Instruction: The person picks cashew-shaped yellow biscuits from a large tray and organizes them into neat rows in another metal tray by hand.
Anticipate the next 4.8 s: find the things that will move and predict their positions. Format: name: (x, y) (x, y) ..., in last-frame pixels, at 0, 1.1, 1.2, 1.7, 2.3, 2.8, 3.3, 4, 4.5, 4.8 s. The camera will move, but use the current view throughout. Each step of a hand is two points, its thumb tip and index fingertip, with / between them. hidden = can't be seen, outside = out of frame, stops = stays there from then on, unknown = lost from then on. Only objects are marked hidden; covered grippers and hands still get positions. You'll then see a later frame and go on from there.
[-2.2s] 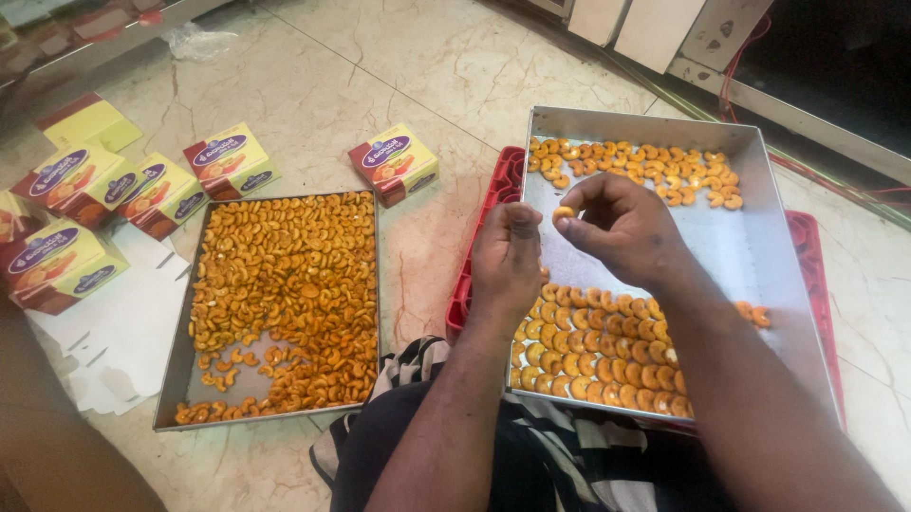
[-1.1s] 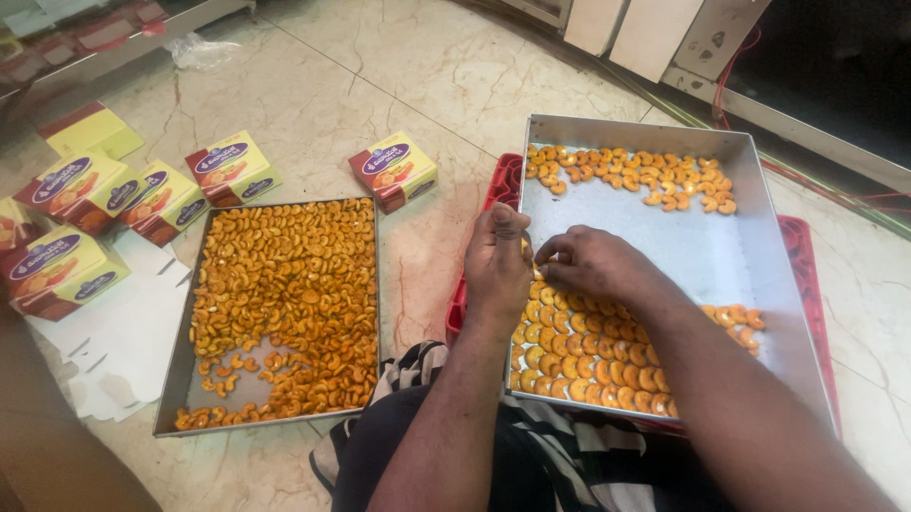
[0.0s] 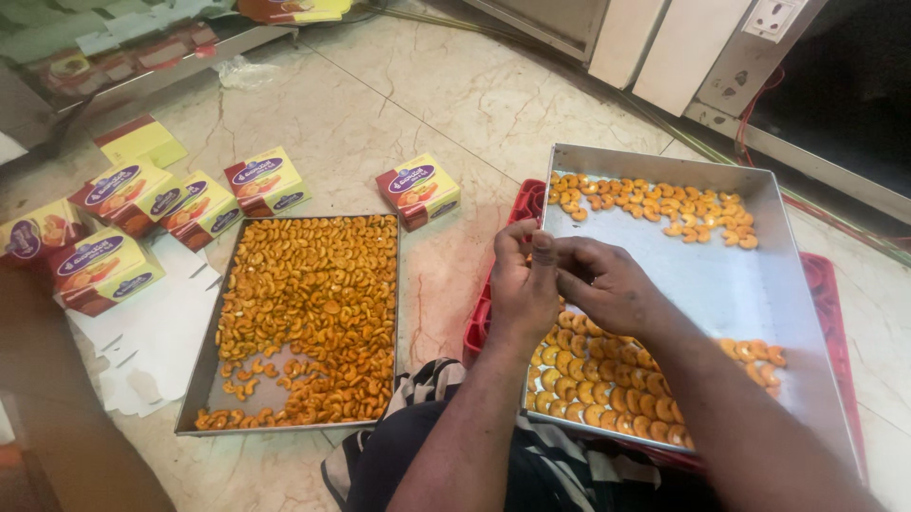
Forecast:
handful of yellow cashew-shaped biscuits: (530, 257) (510, 270) (510, 270) (518, 274) (528, 275) (530, 275) (530, 275) (511, 270) (525, 266) (525, 275)
yellow cashew-shaped biscuit: hidden hidden hidden (596, 242) hidden hidden (572, 300) stops
yellow cashew-shaped biscuit: hidden hidden hidden hidden hidden hidden hidden hidden (532, 280) (593, 257)
left hand: (544, 239)/(534, 230) (473, 233)/(504, 243) (475, 232)/(505, 243) (495, 233)/(511, 245) (513, 232)/(519, 244) (519, 234)/(522, 244) (519, 234)/(522, 245) (470, 235)/(509, 241) (495, 229)/(519, 235) (503, 230)/(517, 241)
right hand: (557, 279)/(544, 250) (526, 297)/(524, 266) (528, 295)/(528, 269) (601, 243)/(604, 235) (586, 300)/(592, 298) (578, 298)/(565, 282) (580, 302)/(570, 285) (574, 287)/(569, 273) (538, 290)/(537, 272) (598, 253)/(598, 244)

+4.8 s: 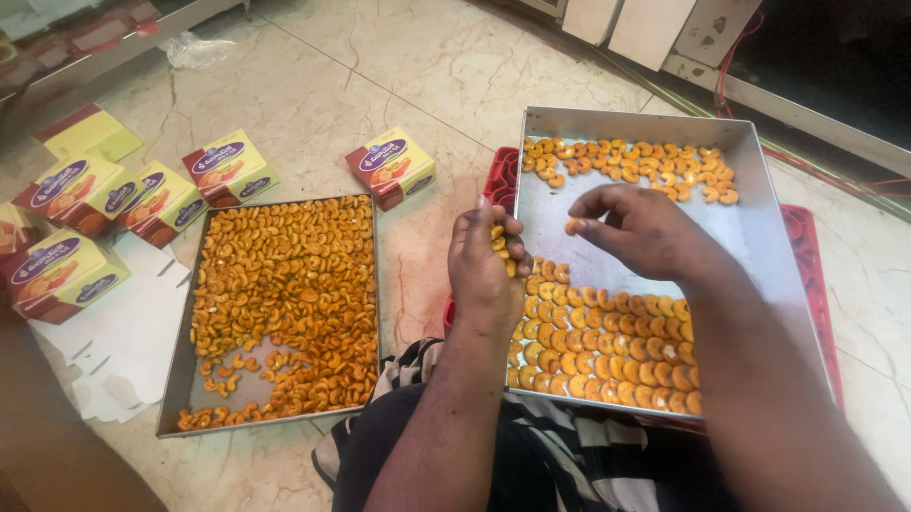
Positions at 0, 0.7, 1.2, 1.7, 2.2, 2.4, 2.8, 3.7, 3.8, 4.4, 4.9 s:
handful of yellow cashew-shaped biscuits: (503, 249) (501, 250) (492, 250) (488, 245) (489, 246) (489, 247) (488, 246) (492, 246) (492, 246) (493, 237) (493, 229)
yellow cashew-shaped biscuit: (572, 226) (574, 274) (576, 276) hidden hidden hidden (578, 273) stops
yellow cashew-shaped biscuit: hidden hidden hidden hidden hidden (534, 266) (604, 254) (593, 274) (594, 275) hidden hidden
left hand: (477, 203)/(492, 214) (480, 205)/(492, 214) (460, 208)/(483, 217) (445, 209)/(481, 216) (453, 208)/(481, 217) (454, 208)/(481, 221) (457, 208)/(480, 220) stops
right hand: (577, 221)/(577, 212) (579, 276)/(576, 255) (579, 276)/(574, 265) (507, 288)/(505, 262) (518, 277)/(513, 262) (518, 283)/(516, 267) (613, 251)/(615, 244) (597, 272)/(600, 262) (598, 274)/(602, 265) (510, 277)/(507, 242) (507, 254)/(509, 243)

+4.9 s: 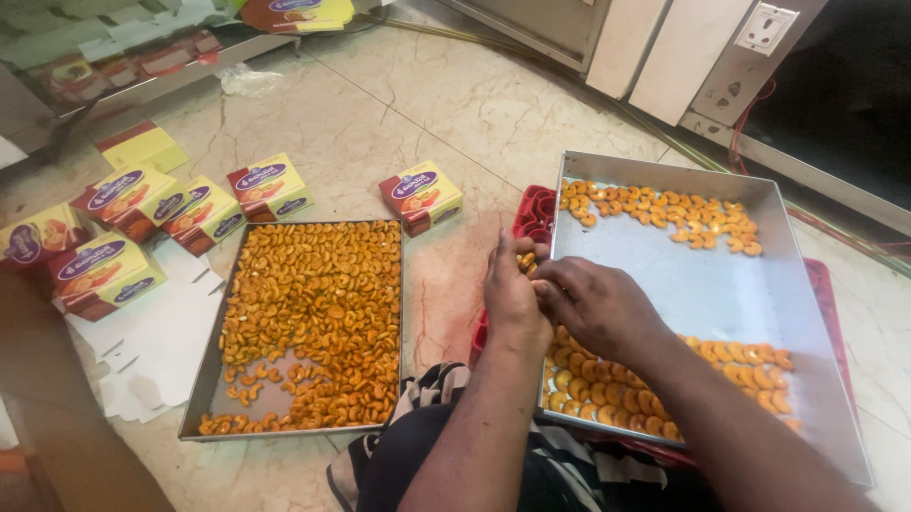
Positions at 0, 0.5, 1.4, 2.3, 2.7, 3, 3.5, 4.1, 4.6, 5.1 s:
handful of yellow cashew-shaped biscuits: (525, 262) (528, 267) (534, 268) (535, 270) (537, 265) (542, 266) (586, 283) (565, 290) (587, 295) (576, 295)
yellow cashew-shaped biscuit: hidden (582, 267) (645, 299) (636, 310) (633, 309) (633, 310) hidden hidden hidden hidden
left hand: (497, 235)/(524, 243) (496, 237)/(526, 246) (514, 234)/(529, 244) (515, 234)/(530, 243) (519, 232)/(529, 237) (523, 233)/(534, 234) (567, 242)/(585, 247) (551, 246)/(557, 253) (574, 258)/(583, 262) (554, 256)/(573, 267)
right hand: (541, 285)/(543, 275) (582, 277)/(577, 261) (650, 302)/(650, 290) (642, 310)/(646, 300) (639, 311)/(640, 303) (636, 312)/(638, 302) (595, 305)/(596, 276) (625, 290)/(622, 269) (600, 311)/(603, 289) (589, 321)/(592, 301)

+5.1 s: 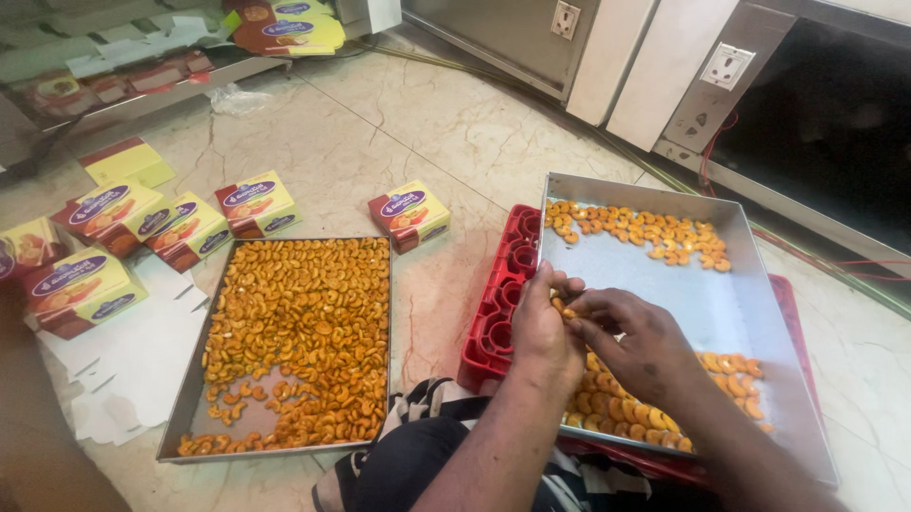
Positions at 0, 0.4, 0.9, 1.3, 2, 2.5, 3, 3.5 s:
handful of yellow cashew-shaped biscuits: (561, 306) (543, 302) (531, 292) (533, 295) (540, 290) (547, 294) (552, 305) (549, 305)
yellow cashew-shaped biscuit: (569, 313) (627, 288) (639, 318) (632, 328) hidden hidden (628, 330) (628, 330)
yellow cashew-shaped biscuit: hidden hidden hidden hidden hidden (551, 293) (665, 321) (644, 332)
left hand: (540, 269)/(558, 279) (534, 270)/(530, 262) (523, 259)/(530, 262) (525, 258)/(527, 262) (509, 256)/(546, 256) (522, 256)/(550, 263) (530, 257)/(553, 273) (527, 261)/(549, 274)
right hand: (574, 330)/(576, 311) (630, 298)/(631, 291) (646, 322)/(655, 319) (638, 330)/(644, 331) (551, 295)/(550, 281) (551, 305)/(551, 287) (677, 316)/(678, 301) (647, 327)/(642, 318)

